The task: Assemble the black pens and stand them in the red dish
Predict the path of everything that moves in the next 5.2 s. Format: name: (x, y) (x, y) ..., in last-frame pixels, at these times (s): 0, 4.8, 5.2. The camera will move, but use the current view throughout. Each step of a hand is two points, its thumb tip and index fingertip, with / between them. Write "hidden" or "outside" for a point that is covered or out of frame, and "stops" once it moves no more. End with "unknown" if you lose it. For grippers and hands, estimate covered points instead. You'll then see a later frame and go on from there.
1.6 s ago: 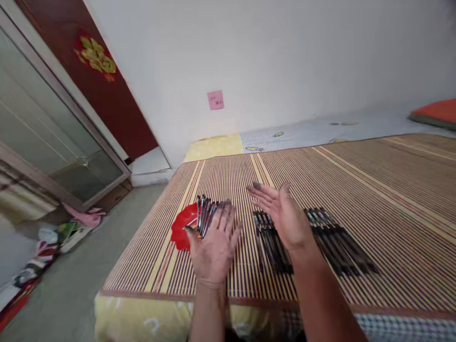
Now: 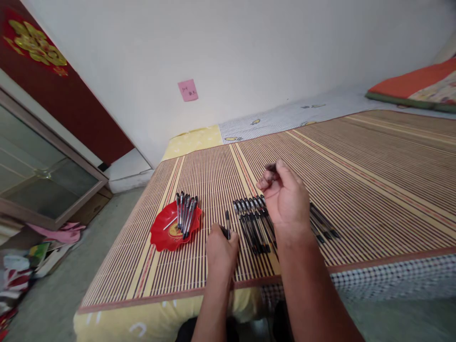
black pen barrel: (228, 226) (208, 220) (216, 222)
left hand: (230, 232)/(228, 232) (220, 217)/(219, 222) (227, 223)/(226, 223)
right hand: (279, 157)/(272, 169) (230, 217)/(224, 211) (224, 204)/(224, 198)

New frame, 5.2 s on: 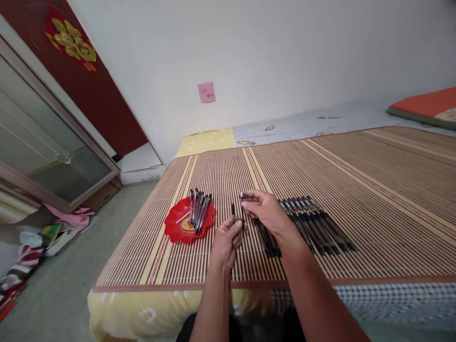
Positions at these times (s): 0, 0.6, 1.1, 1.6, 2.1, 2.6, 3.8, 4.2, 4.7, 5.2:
black pen barrel: (234, 219) (232, 216) (229, 216) (234, 222) (241, 224) stops
thin black pen refill with tip: (246, 210) (243, 212) (239, 210) (255, 191) (260, 187) (261, 186) (241, 206) hidden hidden hidden
left hand: (243, 222)/(240, 222) (243, 221)/(240, 221) (240, 220)/(237, 219) (234, 216)/(243, 220) (241, 220)/(248, 223) (242, 220)/(249, 223) (239, 218)/(243, 229) (239, 218)/(243, 226) (242, 221)/(244, 224) (242, 221)/(244, 222)
right hand: (241, 203)/(241, 197) (246, 197)/(238, 198) (242, 203)/(239, 200) (255, 187)/(254, 190) (260, 183)/(259, 184) (261, 182)/(260, 184) (245, 207)/(238, 207) (246, 200)/(238, 196) (245, 201)/(238, 199) (248, 192)/(243, 199)

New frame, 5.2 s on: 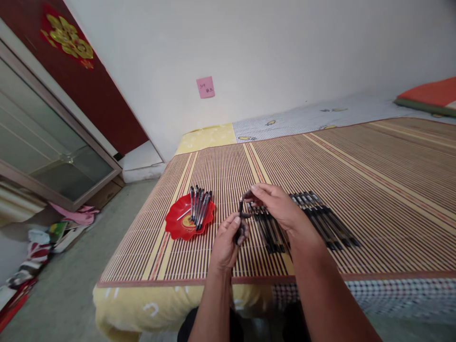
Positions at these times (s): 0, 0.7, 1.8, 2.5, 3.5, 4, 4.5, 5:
black pen barrel: (239, 223) (238, 223) (240, 224) (248, 221) (232, 214) (225, 214) (229, 213) (241, 217)
clear and black pen cap: hidden hidden hidden hidden (247, 205) (239, 213) (240, 201) (256, 181)
left hand: (242, 217)/(244, 218) (241, 217)/(244, 218) (243, 219)/(244, 217) (249, 222)/(254, 222) (235, 215)/(234, 214) (229, 213)/(228, 213) (232, 216)/(230, 212) (244, 221)/(243, 216)
right hand: (248, 188)/(243, 195) (246, 197)/(240, 195) (245, 196)/(242, 195) (249, 195)/(247, 198) (256, 207)/(249, 211) (239, 216)/(236, 215) (241, 205)/(236, 200) (258, 180)/(257, 170)

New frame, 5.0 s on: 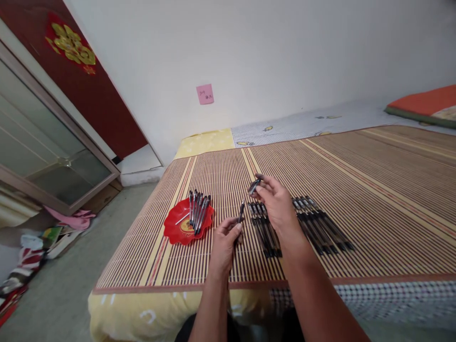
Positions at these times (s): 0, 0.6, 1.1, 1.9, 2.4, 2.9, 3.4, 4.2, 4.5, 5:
black pen barrel: (239, 221) (239, 221) (239, 224) (197, 209) (183, 211) (188, 211) stops
clear and black pen cap: (254, 186) (243, 196) (242, 203) (197, 194) (183, 198) (188, 198) stops
left hand: (242, 225)/(241, 220) (241, 225)/(242, 219) (241, 224)/(244, 220) (201, 216)/(200, 211) (185, 209)/(186, 211) (188, 209)/(189, 211) (179, 199)/(180, 209) (206, 212)/(233, 199) (213, 210)/(231, 208) (258, 235)/(254, 220)
right hand: (255, 185)/(255, 175) (248, 189)/(244, 182) (248, 196)/(238, 190) (254, 190)/(249, 184) (257, 189)/(252, 185) (257, 189)/(251, 187) (264, 184)/(258, 182) (254, 188)/(249, 186) (257, 197)/(252, 195) (266, 214)/(262, 215)

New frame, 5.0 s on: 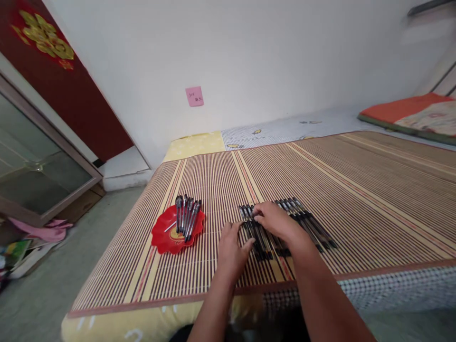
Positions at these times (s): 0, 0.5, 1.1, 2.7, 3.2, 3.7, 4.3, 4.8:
black pen barrel: (252, 240) (248, 238) (233, 234) (219, 227) (226, 233) (228, 234) (228, 233) (234, 233)
thin black pen refill with tip: hidden hidden hidden (236, 223) (236, 220) (236, 222) (235, 220) (255, 196)
left hand: (249, 238)/(246, 223) (247, 241)/(247, 230) (234, 240)/(234, 224) (233, 226)/(230, 224) (238, 225)/(236, 226) (237, 225)/(236, 225) (233, 223)/(237, 221) (237, 223)/(243, 225)
right hand: (257, 217)/(253, 219) (256, 219)/(252, 219) (251, 219)/(246, 223) (237, 225)/(234, 223) (234, 208)/(235, 208) (236, 210)/(236, 210) (236, 208)/(235, 209) (265, 183)/(265, 184)

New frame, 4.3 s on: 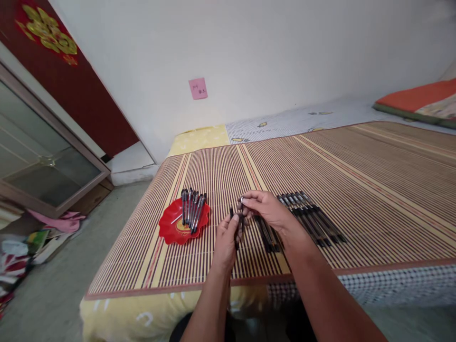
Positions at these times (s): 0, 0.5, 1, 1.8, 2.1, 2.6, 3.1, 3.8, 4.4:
black pen barrel: (234, 225) (239, 225) (240, 226) (242, 223) (245, 223) (244, 219) (237, 228) stops
thin black pen refill with tip: (241, 213) (261, 188) (259, 190) (260, 190) (261, 192) (249, 199) (238, 203) hidden hidden
left hand: (239, 215)/(243, 213) (242, 216)/(248, 218) (246, 218)/(249, 214) (247, 220)/(248, 216) (249, 221)/(248, 220) (247, 221)/(247, 218) (239, 215)/(241, 211) stops
right hand: (241, 201)/(241, 201) (272, 176)/(271, 176) (269, 176)/(268, 176) (268, 176)/(266, 176) (268, 177)/(265, 177) (250, 191)/(248, 192) (251, 194)/(243, 193) (246, 197)/(239, 195) (247, 201)/(241, 201)

